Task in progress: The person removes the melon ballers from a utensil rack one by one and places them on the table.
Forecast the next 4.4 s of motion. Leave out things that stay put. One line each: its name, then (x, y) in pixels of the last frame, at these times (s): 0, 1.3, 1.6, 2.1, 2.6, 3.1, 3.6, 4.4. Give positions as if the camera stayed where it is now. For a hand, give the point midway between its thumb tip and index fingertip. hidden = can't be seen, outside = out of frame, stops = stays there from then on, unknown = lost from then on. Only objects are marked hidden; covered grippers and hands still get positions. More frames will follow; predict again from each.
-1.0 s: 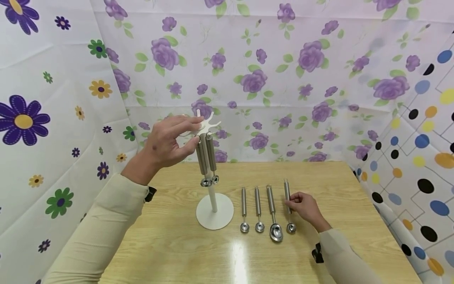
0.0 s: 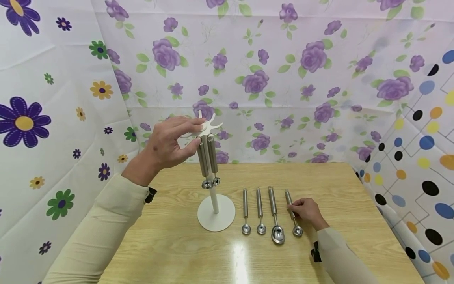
right hand: (286, 206) (283, 191) (273, 181) (262, 171) (249, 161) (234, 156) (221, 152) (214, 151)

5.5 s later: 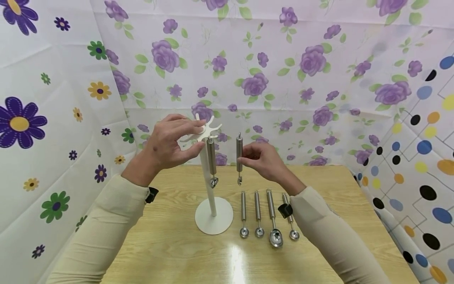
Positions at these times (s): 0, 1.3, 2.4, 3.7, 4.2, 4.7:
steel melon baller with oval scoop: (239, 159) (276, 174) (295, 191) (306, 208) (307, 212) (304, 214)
right hand: (236, 159) (271, 173) (289, 189) (299, 203) (301, 206) (298, 207)

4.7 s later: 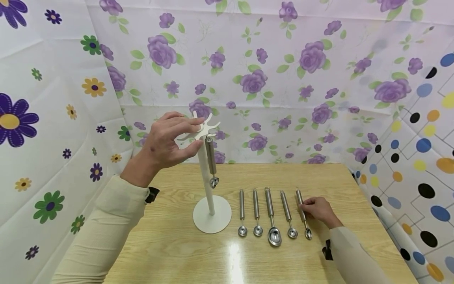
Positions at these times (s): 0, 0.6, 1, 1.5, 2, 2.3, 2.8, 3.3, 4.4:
steel melon baller with round scoop: (211, 161) (211, 161) (211, 161) (211, 161) (211, 161) (211, 161) (211, 161) (219, 160) (226, 158)
right hand: (296, 205) (294, 207) (295, 206) (289, 191) (277, 182) (270, 177) (248, 163) (217, 155) (220, 153)

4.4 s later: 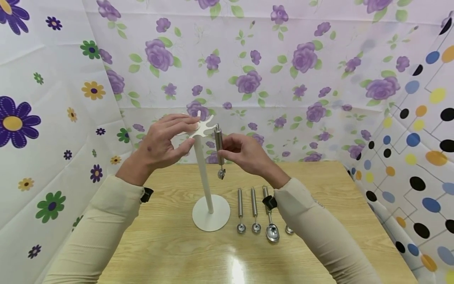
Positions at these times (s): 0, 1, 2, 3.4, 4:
steel melon baller with round scoop: (219, 151) (265, 172) (295, 188) (312, 207) (311, 210)
right hand: (216, 151) (260, 170) (290, 185) (305, 199) (303, 202)

